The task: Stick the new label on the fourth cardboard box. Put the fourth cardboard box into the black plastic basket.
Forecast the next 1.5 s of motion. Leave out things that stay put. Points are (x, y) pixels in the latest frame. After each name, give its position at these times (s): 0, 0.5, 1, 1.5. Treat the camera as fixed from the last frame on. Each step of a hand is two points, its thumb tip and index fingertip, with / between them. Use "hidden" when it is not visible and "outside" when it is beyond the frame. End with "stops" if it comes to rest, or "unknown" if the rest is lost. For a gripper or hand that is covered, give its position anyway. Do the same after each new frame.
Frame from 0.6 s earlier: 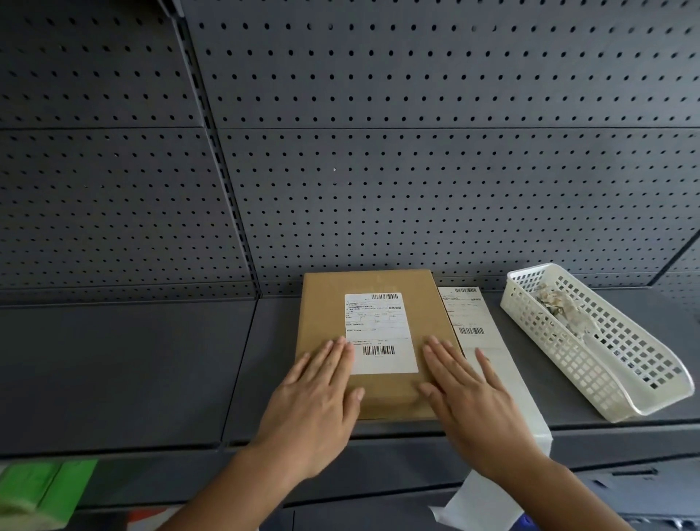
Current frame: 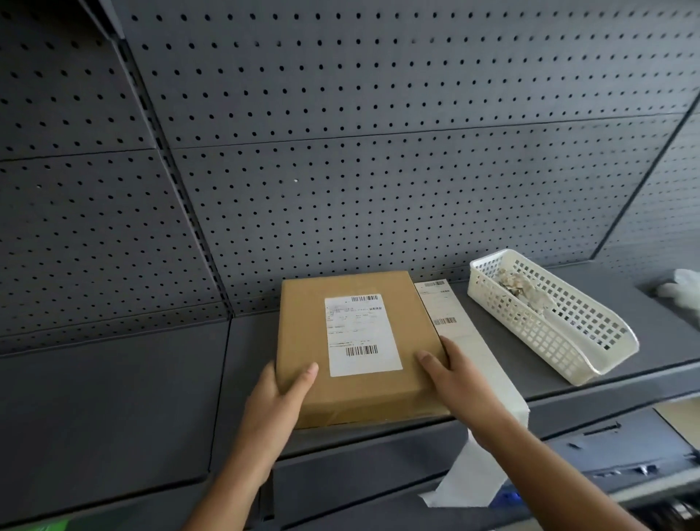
brown cardboard box with white label: (359, 345) (671, 339) outside outside
left hand: (316, 363)/(305, 354) (567, 345)/(547, 314) outside outside
right hand: (425, 347)/(434, 332) outside outside outside

